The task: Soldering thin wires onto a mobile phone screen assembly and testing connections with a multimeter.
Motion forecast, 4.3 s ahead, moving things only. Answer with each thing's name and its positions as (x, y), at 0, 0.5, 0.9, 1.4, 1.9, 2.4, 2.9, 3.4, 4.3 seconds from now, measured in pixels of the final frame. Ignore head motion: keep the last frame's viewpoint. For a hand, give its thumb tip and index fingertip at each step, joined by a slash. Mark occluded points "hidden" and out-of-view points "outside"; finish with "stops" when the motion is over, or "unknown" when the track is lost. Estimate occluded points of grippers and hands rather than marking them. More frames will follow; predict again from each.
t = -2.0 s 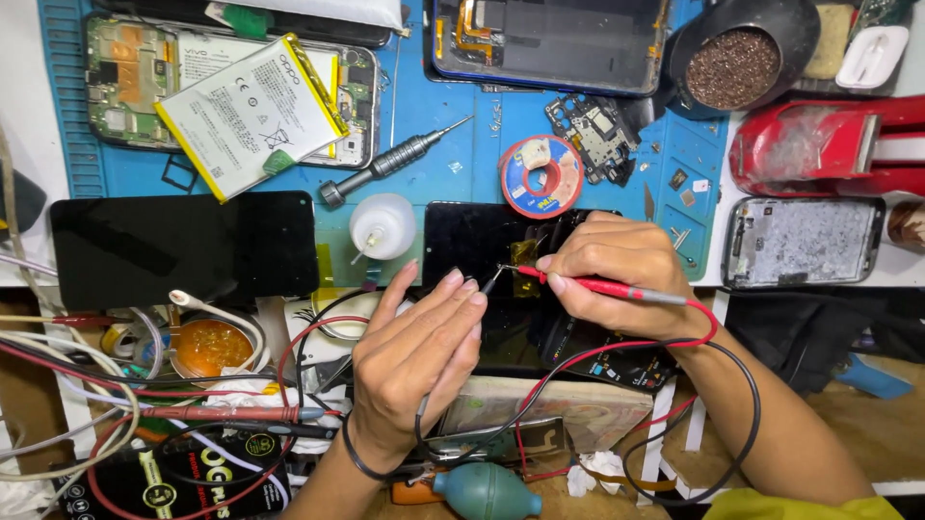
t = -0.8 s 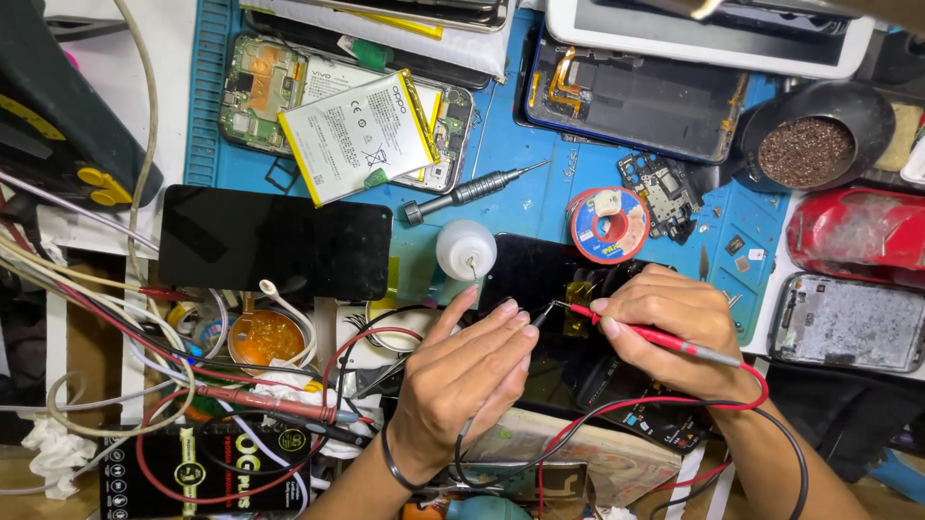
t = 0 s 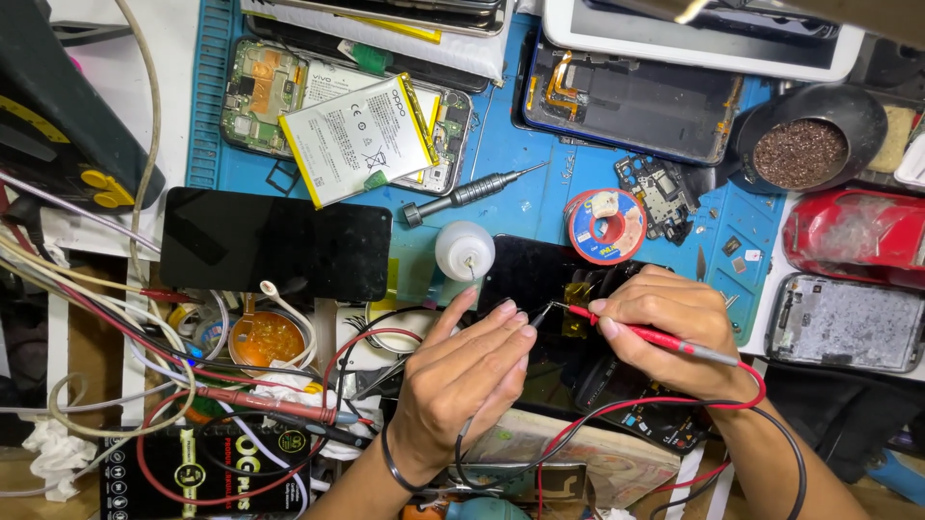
red multimeter probe: (650, 335) (650, 334) (648, 334) (641, 326) (636, 309) (662, 292) (682, 288) (673, 260) (535, 495)
black multimeter probe: (516, 347) (516, 347) (515, 347) (510, 349) (507, 348) (496, 361) (476, 370) (469, 394) (496, 456)
left hand: (524, 346)/(535, 335) (523, 346)/(536, 337) (522, 347)/(534, 336) (524, 354)/(537, 338) (524, 369)/(536, 348) (517, 377)/(529, 356) (500, 382)/(509, 380) (480, 372)/(508, 395) (485, 457)/outside
right hand: (599, 320)/(604, 328) (598, 321)/(603, 327) (598, 320)/(604, 328) (600, 321)/(605, 331) (599, 320)/(598, 330) (634, 306)/(619, 305) (655, 348)/(631, 298) (665, 300)/(649, 301) outside

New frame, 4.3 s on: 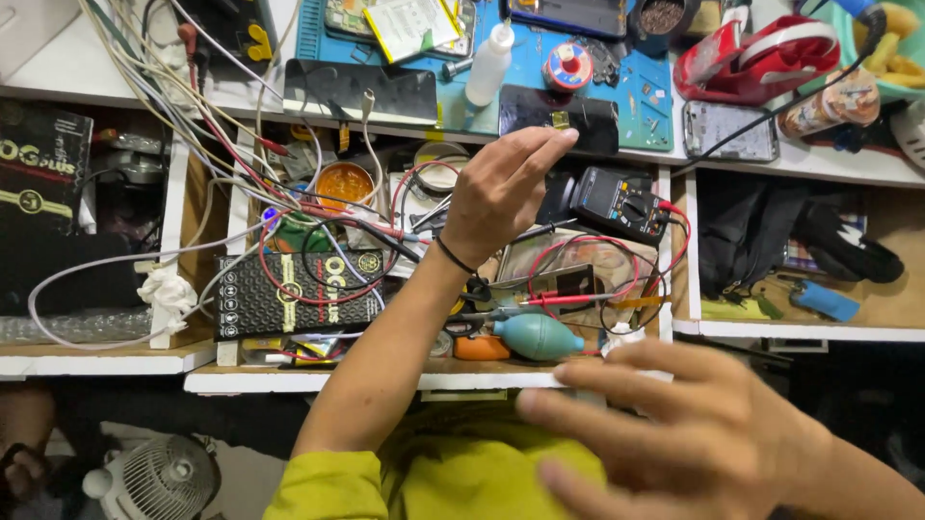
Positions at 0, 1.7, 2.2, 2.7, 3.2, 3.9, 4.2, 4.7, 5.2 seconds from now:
blue-handled soldering iron: hidden hidden hidden (687, 140) (653, 157) (643, 173) (663, 165) (637, 150) (647, 154)
small teal wire spool: hidden hidden hidden (476, 318) (608, 205) (585, 214) (519, 225) (573, 207) (578, 205)
left hand: (531, 169)/(567, 138) (648, 310)/(681, 305) (434, 312)/(437, 308) (457, 316)/(449, 311) (587, 220)/(584, 215) (543, 190)/(566, 176) (500, 181)/(524, 192) (569, 216)/(577, 249) (576, 204)/(582, 203)

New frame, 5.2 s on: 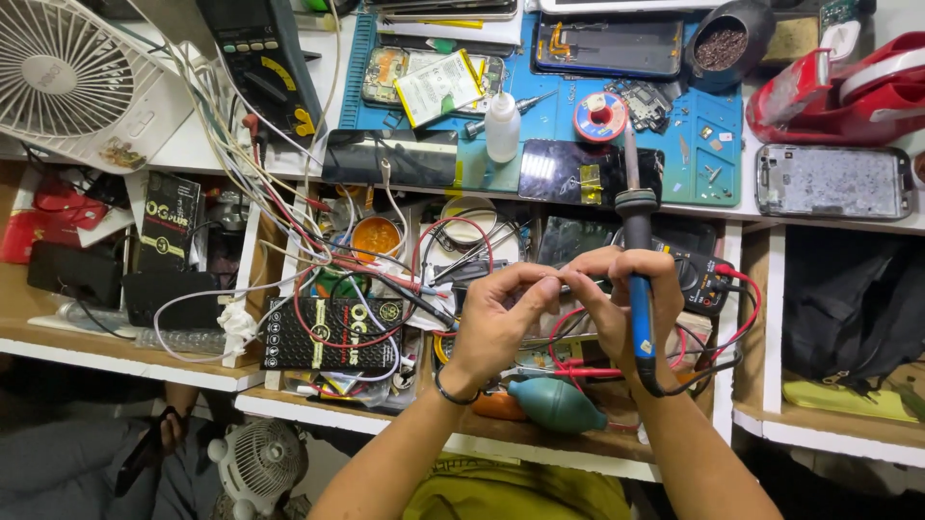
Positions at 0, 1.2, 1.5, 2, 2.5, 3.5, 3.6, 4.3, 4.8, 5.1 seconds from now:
blue-handled soldering iron: (637, 238) (640, 225) (665, 217) (648, 217) (658, 220) stops
small teal wire spool: (564, 286) hidden hidden (575, 278) (594, 268) stops
metal tweezers: hidden hidden hidden hidden (478, 247) (323, 237) (322, 239) (329, 234) (312, 234) (326, 231)
left hand: (561, 284)/(571, 283) (573, 229)/(579, 225) (576, 234)/(579, 223) (504, 217)/(513, 199) (471, 263)/(460, 266) (321, 238)/(328, 227) (321, 238)/(324, 231) (329, 226)/(335, 229) (301, 222)/(313, 227) (322, 221)/(329, 227)
right hand: (566, 272)/(612, 273) (621, 239)/(637, 219) (627, 231)/(659, 212) (623, 237)/(643, 224) stops

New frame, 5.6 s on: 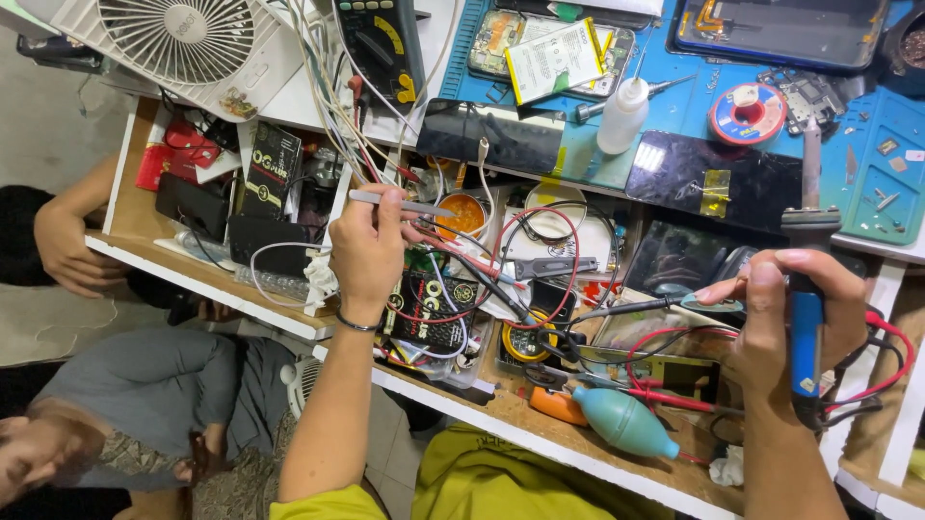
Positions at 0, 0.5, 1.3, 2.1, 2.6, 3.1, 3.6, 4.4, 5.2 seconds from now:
small teal wire spool: (711, 300) (710, 302) (712, 300) (715, 300) (725, 303) stops
metal tweezers: (402, 204) (412, 207) (394, 203) (395, 202) (528, 198) (670, 193) (671, 193) (672, 193) (435, 206)
left hand: (393, 192)/(404, 198) (407, 196)/(413, 203) (384, 191)/(396, 200) (380, 186)/(396, 199) (519, 193)/(528, 193) (675, 195)/(674, 194) (678, 194)/(676, 192) (676, 193)/(674, 193) (433, 197)/(436, 202)

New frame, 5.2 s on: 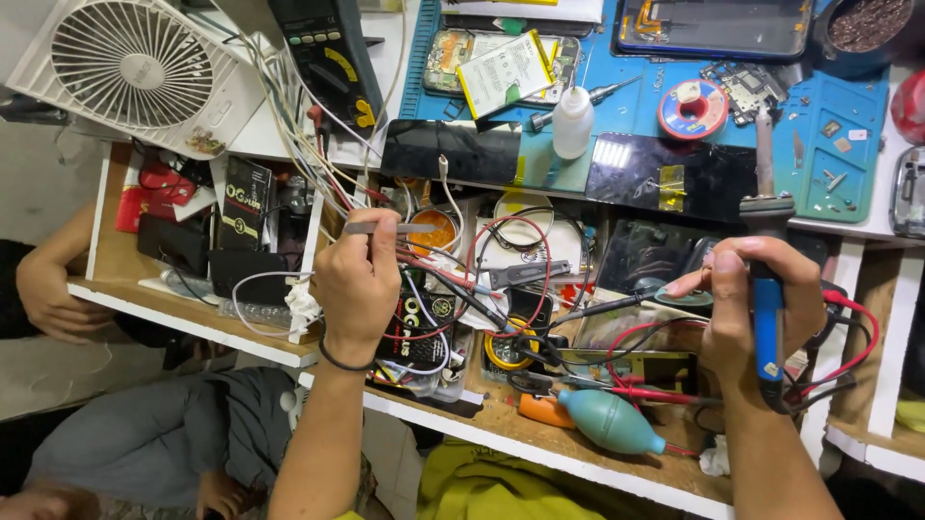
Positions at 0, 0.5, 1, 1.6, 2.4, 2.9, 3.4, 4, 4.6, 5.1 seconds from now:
metal tweezers: (393, 228) (390, 229) (376, 224) (373, 224) (369, 229) (395, 237) (375, 235) (434, 231) (615, 197) (613, 196)
left hand: (388, 221)/(394, 224) (392, 221)/(395, 228) (361, 212)/(374, 219) (362, 212)/(374, 220) (366, 222)/(373, 222) (404, 232)/(407, 233) (366, 227)/(377, 231) (418, 226)/(436, 229) (619, 196)/(620, 198) (616, 192)/(617, 197)

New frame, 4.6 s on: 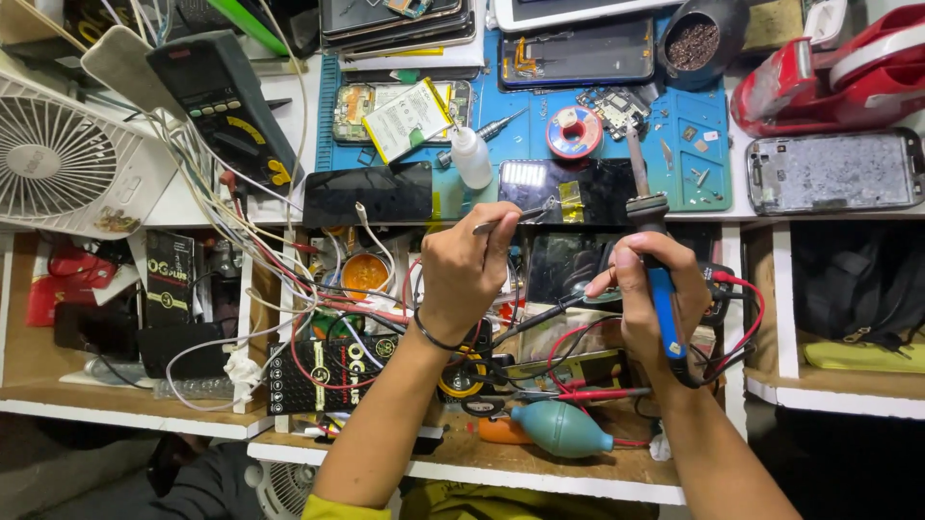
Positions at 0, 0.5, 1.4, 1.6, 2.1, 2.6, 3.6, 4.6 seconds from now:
metal tweezers: (510, 220) (509, 218) (440, 242) (321, 291) (287, 325) (303, 329) (448, 294) (451, 290)
left hand: (513, 218)/(516, 219) (511, 215)/(514, 218) (434, 268)/(440, 246) (303, 331)/(314, 302) (300, 322)/(309, 310) (323, 328)/(325, 312) (427, 312)/(433, 296) (437, 297)/(441, 285)

